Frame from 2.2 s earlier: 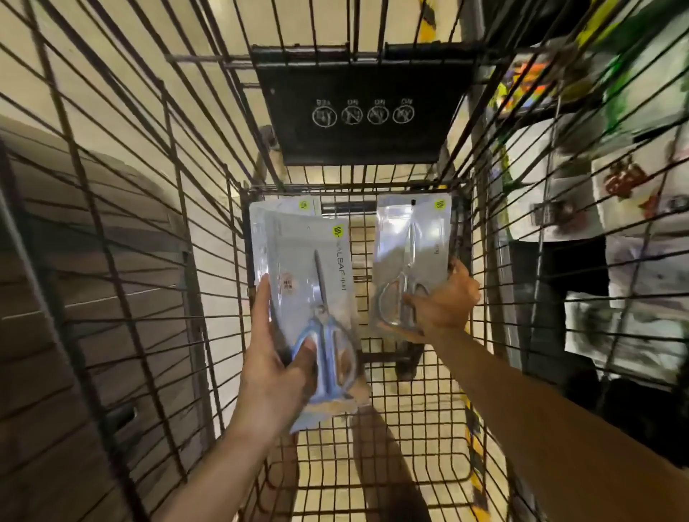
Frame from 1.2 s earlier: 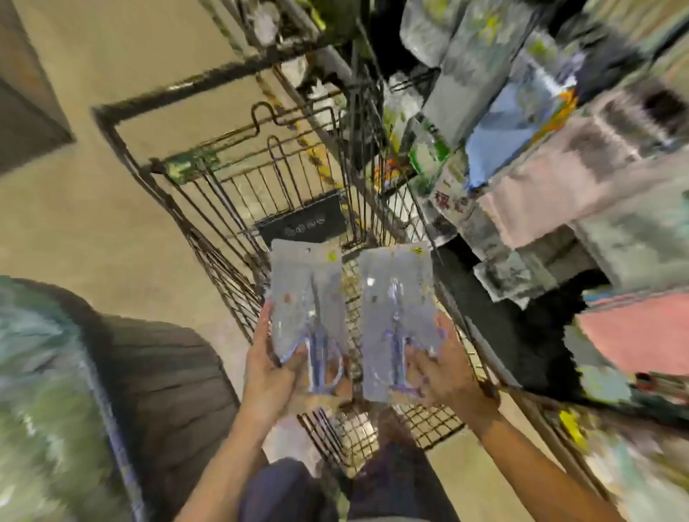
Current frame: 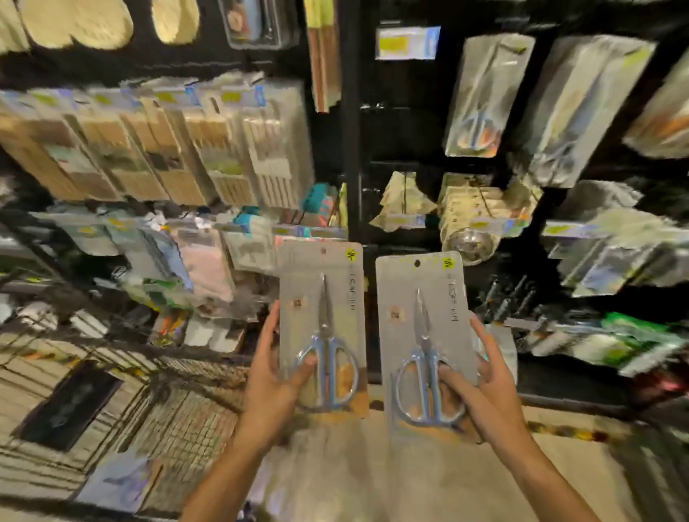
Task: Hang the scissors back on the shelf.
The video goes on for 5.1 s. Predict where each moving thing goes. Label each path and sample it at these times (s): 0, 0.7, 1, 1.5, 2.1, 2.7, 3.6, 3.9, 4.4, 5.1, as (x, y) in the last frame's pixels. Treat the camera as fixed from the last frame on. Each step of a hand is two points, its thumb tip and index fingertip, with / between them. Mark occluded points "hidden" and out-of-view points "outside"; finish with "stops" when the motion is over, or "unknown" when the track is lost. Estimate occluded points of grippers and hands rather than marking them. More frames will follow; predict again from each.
packaged blue-handled scissors: (426, 344) (572, 237) (562, 183) (534, 146) (523, 125) (505, 112) (535, 58) (535, 58) hidden hidden
packaged blue-handled scissors: (323, 329) (462, 204) (454, 149) (446, 118) (460, 95) (456, 84) (470, 88) (480, 115) (522, 117) (512, 117)
left hand: (317, 359)/(278, 303) (457, 227)/(410, 167) (442, 180)/(408, 115) (432, 147)/(403, 90) (446, 126)/(421, 65) (441, 115)/(417, 54) (455, 122)/(429, 66) (475, 136)/(440, 87) (519, 132)/(488, 80) (494, 136)/(477, 90)
right hand: (437, 370)/(460, 317) (592, 253)/(643, 202) (582, 197)/(628, 147) (548, 156)/(590, 111) (539, 131)/(564, 96) (513, 123)/(543, 88) (484, 119)/(508, 69) (497, 140)/(514, 94) (542, 137)/(557, 98) (530, 131)/(550, 93)

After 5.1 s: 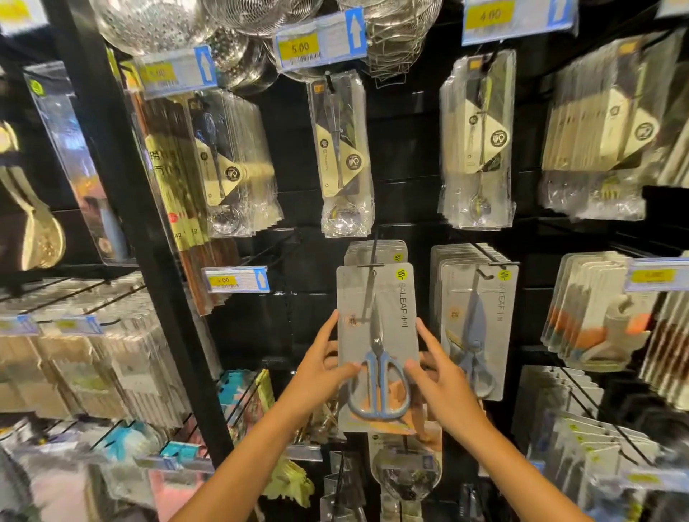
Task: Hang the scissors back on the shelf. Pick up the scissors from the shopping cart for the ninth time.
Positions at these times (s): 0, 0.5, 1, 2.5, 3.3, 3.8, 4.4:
packaged blue-handled scissors: (378, 347) (376, 316) (384, 305) stops
left hand: (364, 367)/(340, 311) (372, 343)/(346, 297) (312, 422)/(313, 372) outside outside outside outside
right hand: (405, 361)/(418, 317) (382, 343)/(411, 302) (347, 418)/(339, 388) outside outside outside outside

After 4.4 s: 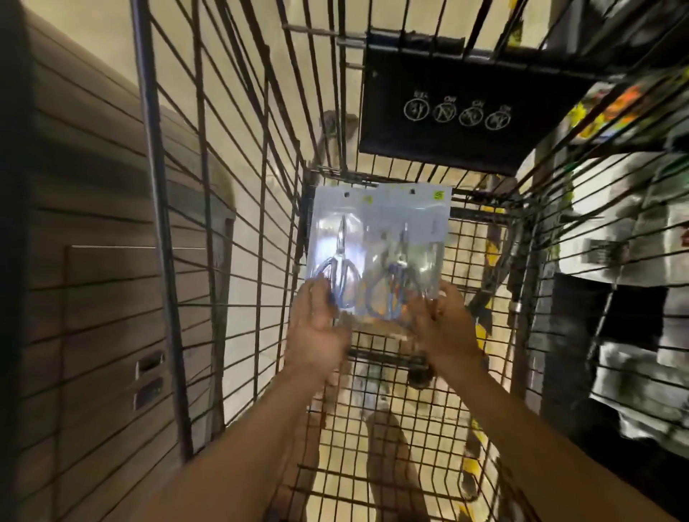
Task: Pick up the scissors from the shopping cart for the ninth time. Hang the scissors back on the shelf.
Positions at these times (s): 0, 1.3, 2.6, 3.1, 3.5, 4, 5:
packaged blue-handled scissors: (406, 258) (477, 332) hidden hidden hidden hidden hidden
packaged blue-handled scissors: (337, 248) (375, 273) hidden hidden hidden hidden hidden
left hand: (347, 310)/(326, 278) (365, 327)/(348, 251) unknown
right hand: (410, 292)/(418, 286) (478, 372)/(519, 335) unknown

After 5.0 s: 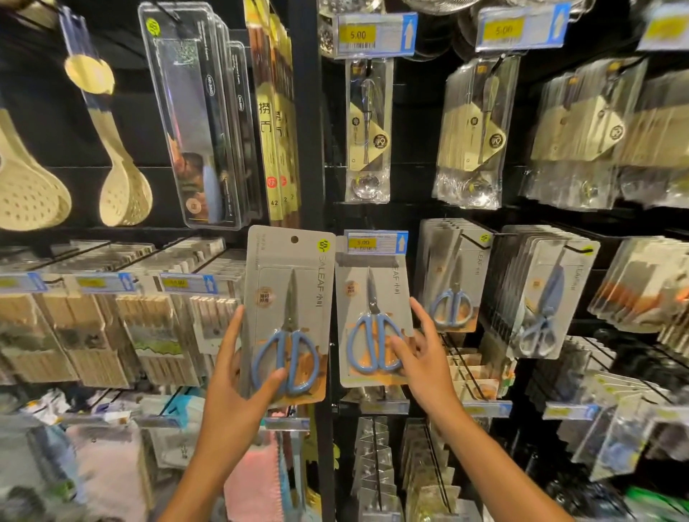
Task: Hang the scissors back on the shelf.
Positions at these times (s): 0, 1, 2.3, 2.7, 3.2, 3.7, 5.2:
packaged blue-handled scissors: (372, 312) (369, 310) (367, 271) (370, 223) stops
packaged blue-handled scissors: (289, 315) (284, 312) (310, 289) (308, 291) (344, 323) (381, 346) (366, 294)
left hand: (286, 369)/(244, 308) (284, 368)/(238, 302) (283, 333)/(270, 283) (286, 338)/(263, 288) (330, 373)/(300, 320) (318, 310)/(298, 270) (332, 257)/(319, 212)
right hand: (392, 334)/(411, 298) (389, 336)/(411, 300) (373, 297)/(392, 274) (374, 318)/(391, 291) (381, 354)/(380, 321) (418, 358)/(414, 334) (391, 303)/(384, 310)

